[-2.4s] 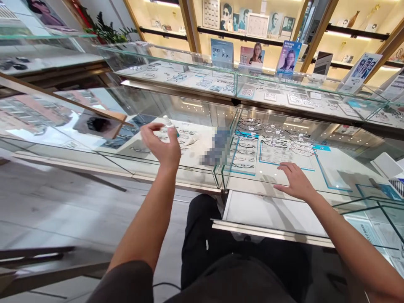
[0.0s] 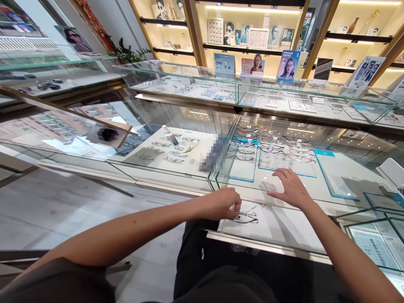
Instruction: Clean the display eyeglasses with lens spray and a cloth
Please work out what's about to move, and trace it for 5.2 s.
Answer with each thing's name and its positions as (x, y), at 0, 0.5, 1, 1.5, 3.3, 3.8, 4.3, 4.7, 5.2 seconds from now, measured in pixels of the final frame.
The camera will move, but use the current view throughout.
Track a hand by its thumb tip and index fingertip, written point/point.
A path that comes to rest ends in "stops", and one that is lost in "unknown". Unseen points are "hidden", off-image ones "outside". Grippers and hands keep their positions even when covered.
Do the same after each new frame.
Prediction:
thin dark-framed eyeglasses: (245, 216) (214, 133) (215, 136) stops
bunch of dark-framed eyeglasses: (245, 154) (245, 154) (245, 154) (245, 154) (245, 154) (244, 170) (242, 190) (234, 217) (215, 136)
left hand: (234, 212)/(234, 214) (208, 131)/(209, 130) (212, 135)/(213, 137) (213, 137)/(215, 140) (163, 151)/(156, 153) (165, 150)/(158, 152) (171, 149)/(170, 151) stops
right hand: (267, 191)/(271, 176) (269, 190)/(272, 176) (269, 191)/(272, 177) (269, 191)/(272, 177) (245, 160)/(246, 156) unknown

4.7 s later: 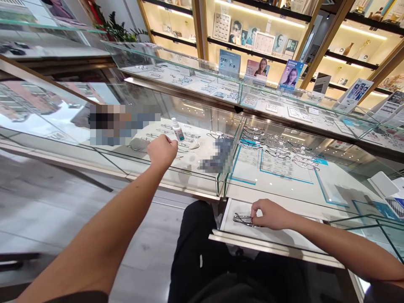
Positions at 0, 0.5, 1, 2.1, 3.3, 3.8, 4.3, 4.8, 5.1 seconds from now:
bunch of dark-framed eyeglasses: (244, 220) (228, 135) (221, 126) (222, 126) stops
left hand: (172, 142)/(171, 143) (171, 143)/(171, 143) (172, 145)/(171, 147) (174, 145)/(172, 147) (167, 145)/(166, 146) (158, 145)/(153, 145) (162, 143)/(155, 140) (166, 141)/(158, 138) (168, 142)/(160, 138)
right hand: (250, 222)/(251, 223) (239, 136)/(240, 141) (225, 128)/(225, 130) (225, 131)/(226, 133) (247, 171)/(246, 169) unknown

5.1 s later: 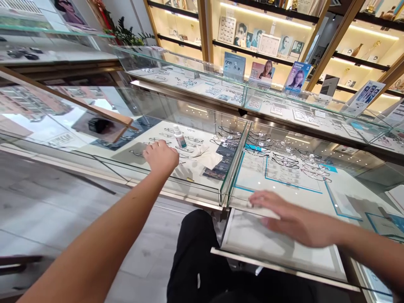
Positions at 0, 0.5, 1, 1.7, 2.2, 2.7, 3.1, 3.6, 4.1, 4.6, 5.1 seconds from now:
white display case drawer with gold edge: (281, 246) (281, 246) (281, 246) (281, 246) (279, 238) (274, 224) stops
clear pinkish round eyeglasses: hidden hidden hidden hidden hidden hidden hidden (304, 169) (309, 169) (282, 147) (272, 146)
right hand: (262, 218)/(244, 205) (226, 120)/(232, 125) (222, 119)/(229, 128) (307, 194)/(311, 205) (322, 222)/(325, 219) (315, 196)/(314, 196) (317, 198)/(312, 204) (316, 197)/(310, 206) (301, 195)/(302, 198) (287, 209)/(296, 191) (290, 209)/(296, 195)

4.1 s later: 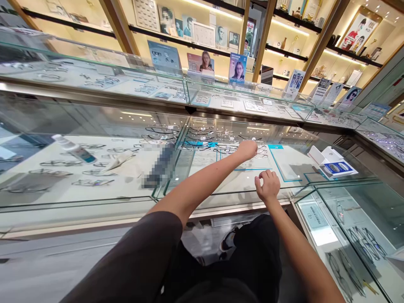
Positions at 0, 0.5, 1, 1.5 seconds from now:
clear pinkish round eyeglasses: (259, 151) (226, 136) (217, 138) (216, 139)
left hand: (255, 152)/(254, 155) (227, 135)/(224, 137) (214, 135)/(212, 138) (212, 136)/(211, 139)
right hand: (255, 176)/(258, 178) (246, 191)/(252, 174) (248, 190)/(252, 177) (216, 138)/(217, 141)

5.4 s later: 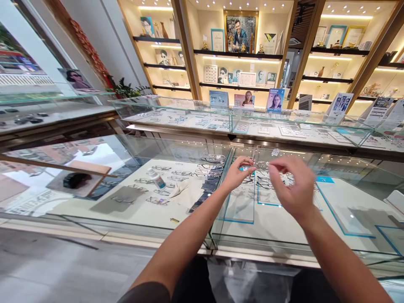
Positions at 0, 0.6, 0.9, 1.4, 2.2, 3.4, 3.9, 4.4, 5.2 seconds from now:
small white lens spray bottle: (157, 179) (157, 179) (157, 179) (157, 179) (250, 165) (176, 152) (161, 168) (160, 172) (160, 172)
cream cleaning cloth: (181, 189) (181, 189) (181, 189) (181, 189) (181, 189) (181, 189) (181, 189) (181, 189) (237, 151)
clear pinkish round eyeglasses: (258, 162) (254, 166) (257, 164) (290, 156) (258, 163) (276, 156) (275, 155) (277, 153) (280, 153)
left hand: (256, 168)/(252, 164) (261, 177)/(250, 163) (245, 172)/(233, 156) unknown
right hand: (262, 166)/(260, 162) (251, 170)/(251, 168) (255, 166)/(255, 165) (290, 161)/(286, 160) (259, 166)/(258, 171) (276, 156)/(272, 157) (274, 155)/(271, 156) (275, 154)/(272, 156) (279, 152)/(275, 155)

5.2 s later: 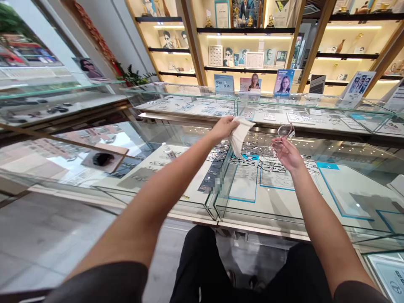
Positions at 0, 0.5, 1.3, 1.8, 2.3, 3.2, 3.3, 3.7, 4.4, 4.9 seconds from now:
cream cleaning cloth: (240, 135) (260, 149) (270, 158) stops
clear pinkish round eyeglasses: (283, 137) (280, 138) (278, 138) (272, 139) (273, 139) (275, 138) (275, 138) stops
left hand: (239, 123)/(237, 124) (255, 139)/(250, 137) (269, 150)/(263, 151) (268, 155)/(269, 158) (270, 156)/(270, 160) (276, 157)/(273, 157) (277, 158)/(273, 155) (273, 154)/(269, 151) (274, 159)/(271, 157) (268, 149)/(266, 158)
right hand: (281, 137)/(277, 139) (276, 138)/(272, 139) (273, 141)/(269, 144) (271, 144)/(265, 146) (272, 144)/(267, 146) (273, 143)/(268, 145) (273, 143)/(267, 144) (270, 144)/(268, 147) stops

